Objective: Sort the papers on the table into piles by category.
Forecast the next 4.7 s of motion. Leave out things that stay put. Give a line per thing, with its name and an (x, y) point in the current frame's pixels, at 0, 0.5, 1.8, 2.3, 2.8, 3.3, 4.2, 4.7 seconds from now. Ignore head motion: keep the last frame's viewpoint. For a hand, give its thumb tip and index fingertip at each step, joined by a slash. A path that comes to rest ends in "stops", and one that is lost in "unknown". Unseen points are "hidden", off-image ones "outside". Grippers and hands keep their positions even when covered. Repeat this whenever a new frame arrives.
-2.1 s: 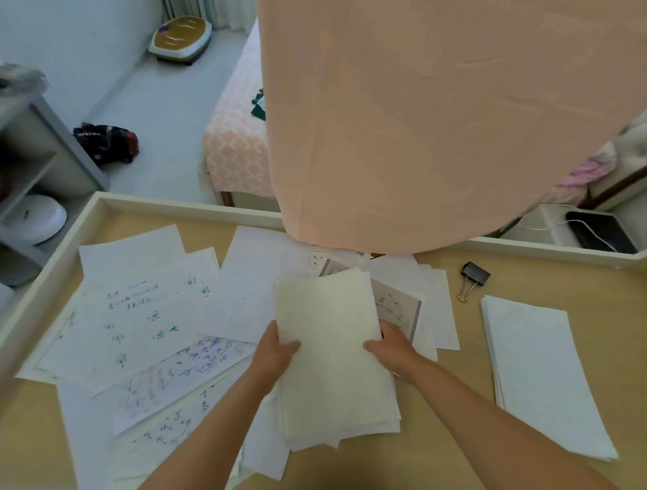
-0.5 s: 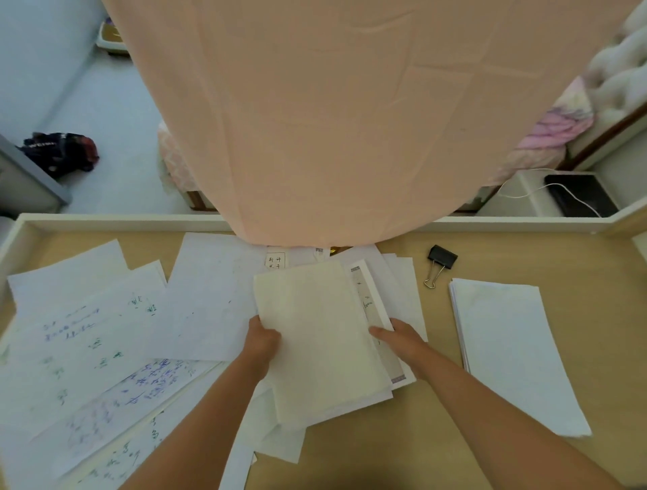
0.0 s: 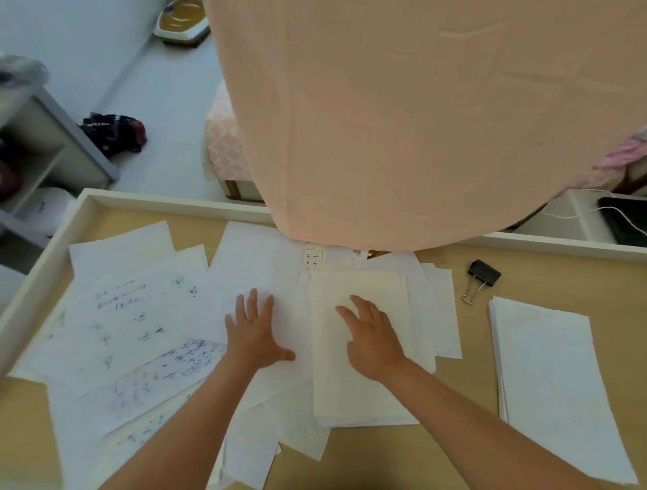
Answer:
stack of cream and white papers: (362, 346) (420, 340) stops
blank white sheet: (255, 283) (269, 285) (366, 327) (367, 327) (367, 327) (367, 327) (367, 327) hidden
bunch of off-white sheets: (278, 374) (278, 374) (278, 326) (236, 303) (231, 399) (233, 377) (274, 345) (365, 338)
left hand: (295, 352)/(266, 296) (246, 340)/(259, 318) (268, 276)/(266, 276) (179, 279)/(178, 275) (142, 410)/(148, 400) (177, 442)/(187, 422) (246, 378)/(233, 364) (339, 348)/(308, 323)
right hand: (354, 339)/(341, 302) (284, 295)/(283, 314) (325, 343)/(328, 309) (307, 325)/(308, 315) (285, 387)/(284, 378) (275, 403)/(286, 389) (321, 384)/(325, 378) (419, 351)/(427, 328)

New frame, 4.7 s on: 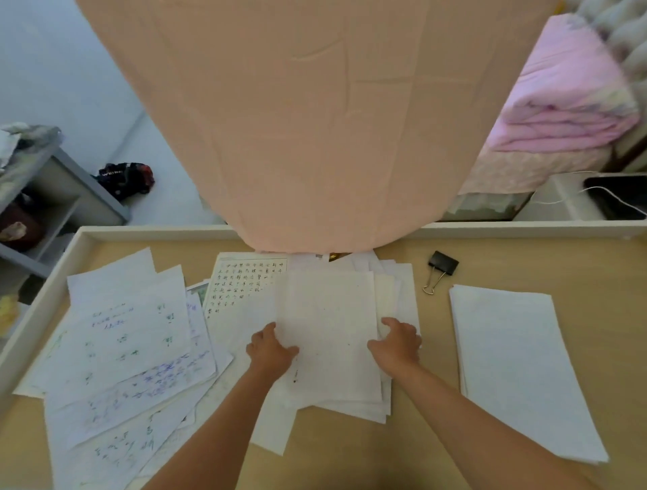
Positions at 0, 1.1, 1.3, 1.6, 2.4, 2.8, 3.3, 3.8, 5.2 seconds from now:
stack of cream and white papers: (382, 338) (351, 355) (346, 361) (340, 374) (357, 355) (379, 324) (392, 322) (383, 315) (354, 347)
bunch of off-white sheets: (330, 336) (344, 349) (339, 356) (334, 371) (354, 362) (381, 335) (396, 326) (387, 318) (352, 353)
left hand: (297, 345)/(270, 324) (317, 356)/(294, 343) (317, 356)/(290, 340) (300, 375)/(298, 361) (309, 344)/(310, 315) (349, 321)/(329, 298) (357, 280)/(344, 287) (358, 306)/(336, 282) (269, 328)/(271, 324)
right hand: (372, 342)/(383, 320) (377, 351)/(390, 335) (368, 357)/(385, 347) (369, 375)/(373, 367) (393, 362)/(404, 337) (417, 333)/(437, 292) (425, 324)/(429, 294) (425, 324)/(425, 295) (405, 363)/(410, 326)

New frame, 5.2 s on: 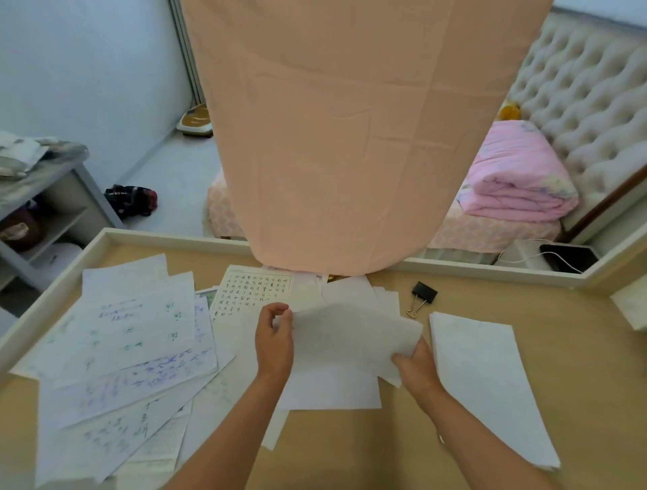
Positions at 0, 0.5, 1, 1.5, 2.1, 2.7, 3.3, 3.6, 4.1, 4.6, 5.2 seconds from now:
stack of cream and white papers: (352, 341) (342, 346) (365, 331) (384, 346) (491, 371) (470, 358) (449, 369) (458, 366) (486, 385) (481, 373) (481, 373)
bunch of off-white sheets: (352, 341) (342, 346) (365, 331) (384, 346) (491, 368) (469, 355) (447, 366) (457, 366) (486, 382) (481, 372) (481, 372)
left hand: (287, 312)/(288, 309) (278, 299)/(290, 297) (338, 307)/(340, 305) (354, 321)/(359, 311) (466, 346)/(462, 336) (443, 350)/(445, 345) (451, 367)/(432, 341) (444, 360)/(426, 339) (481, 384)/(466, 357) (399, 345)/(385, 323) (257, 353)/(234, 305)
right hand: (394, 357)/(399, 327) (393, 351)/(396, 333) (405, 319)/(418, 296) (428, 363)/(426, 348) (535, 381)/(533, 367) (540, 345)/(513, 351) (503, 380)/(496, 370) (508, 372)/(497, 354) (525, 392)/(523, 364) (447, 352)/(434, 335) (348, 352)/(372, 331)

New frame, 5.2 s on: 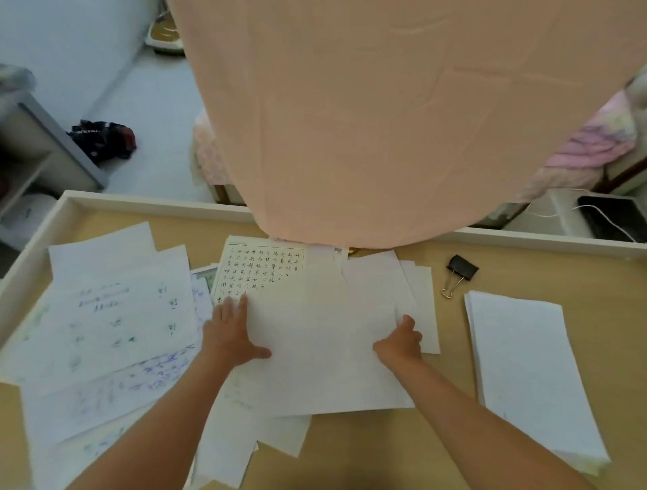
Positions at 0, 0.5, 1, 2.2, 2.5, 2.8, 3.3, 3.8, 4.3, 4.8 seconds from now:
loose bunch of blank cream and white sheets: (329, 359) (311, 342) (322, 378) (345, 322) (346, 345) (341, 353) (287, 394) (267, 434) stops
bunch of sheets with blue and green handwriting: (116, 323) (116, 323) (116, 323) (116, 323) (116, 323) (116, 323) (116, 323) (156, 339) (176, 340) (234, 346)
left hand: (272, 351)/(240, 292) (283, 325)/(266, 285) (292, 331)/(288, 312) (291, 329)/(305, 333) (296, 361)/(294, 340) (284, 381)/(279, 352) (206, 371)/(185, 342) (123, 432)/(111, 366) (98, 351)/(88, 312) (163, 322)/(165, 290)
right hand: (378, 346)/(404, 320) (365, 301)/(369, 294) (359, 305)/(379, 288) (359, 369)/(345, 358) (363, 371)/(356, 342) (359, 340)/(358, 320) (312, 337)/(312, 303) (180, 350)/(215, 329) (212, 333)/(195, 343) (256, 303)/(240, 305)

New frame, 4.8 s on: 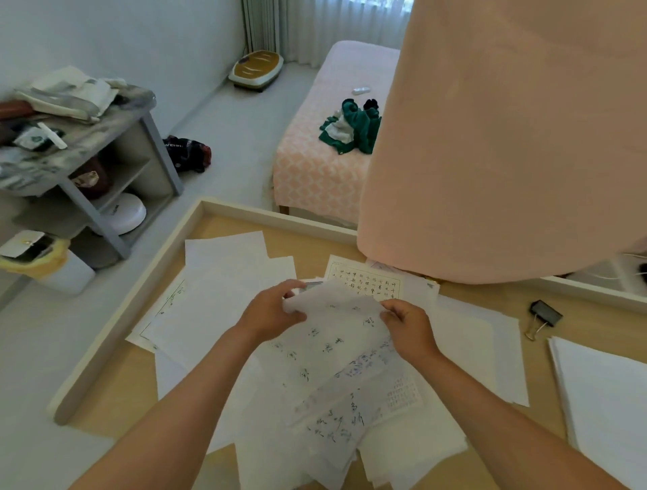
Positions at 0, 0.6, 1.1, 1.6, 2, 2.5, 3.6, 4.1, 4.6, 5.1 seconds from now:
bunch of sheets with blue and green handwriting: (329, 354) (311, 376) (317, 392) (370, 370) (356, 385) (363, 375) (299, 381) (258, 380) (257, 356) (306, 382)
white sheet with printed text block: hidden hidden (392, 360) (392, 360) (392, 360) (392, 360) (392, 360) (364, 376) (370, 388) (352, 325)
left hand: (304, 317)/(304, 290) (278, 370)/(267, 358) (290, 386)/(268, 354) (298, 377)/(282, 357) (318, 365)/(309, 365) (324, 366)/(332, 346) (268, 356)/(265, 363) (224, 369)/(215, 354) (224, 347)/(221, 331) (266, 375)/(262, 361)
right hand: (383, 313)/(373, 313) (383, 361)/(395, 347) (341, 374)/(347, 366) (396, 356)/(405, 354) (387, 368)/(388, 361) (391, 360)/(398, 338) (334, 361)/(330, 343) (349, 362)/(368, 322) (380, 357)/(383, 352) (347, 340)/(368, 348)

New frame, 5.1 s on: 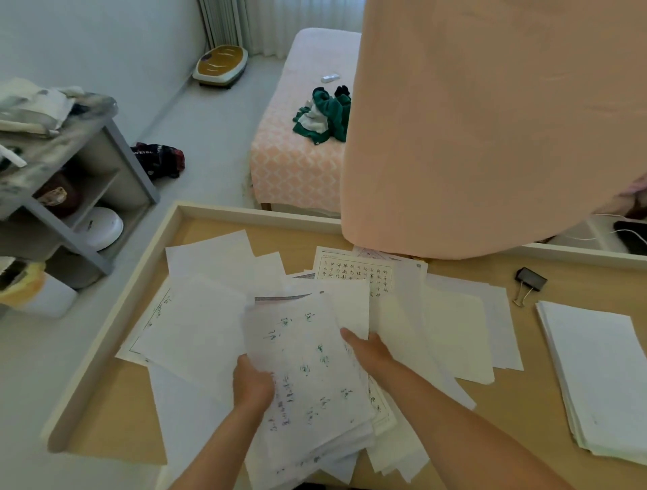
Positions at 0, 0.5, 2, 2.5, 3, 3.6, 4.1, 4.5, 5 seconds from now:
bunch of sheets with blue and green handwriting: (306, 376) (369, 366) (395, 333) (384, 360) (405, 351) (412, 351) (402, 345) (420, 359) (416, 373)
cream character-grid practice sheet: (356, 270) (356, 270) (339, 307) (327, 329) (320, 332) (319, 325) (320, 335) (327, 334) (327, 334)
white sheet with printed text block: (346, 313) (397, 295) (442, 289) (422, 296) (455, 307) (467, 325) (463, 317) (450, 296) (442, 304)
left hand: (264, 374)/(259, 361) (318, 360)/(296, 345) (325, 334)/(315, 332) (324, 355)/(319, 351) (299, 363)/(299, 342) (285, 342)/(289, 333) (300, 351)/(302, 336) (368, 345)/(348, 334) (389, 360)/(359, 335)
right hand: (341, 329)/(363, 334) (397, 340)/(405, 325) (428, 322)/(437, 318) (417, 346)/(431, 336) (435, 359)/(441, 356) (440, 387)/(449, 381) (426, 363)/(438, 358) (459, 362)/(456, 340) (446, 362)/(455, 343)

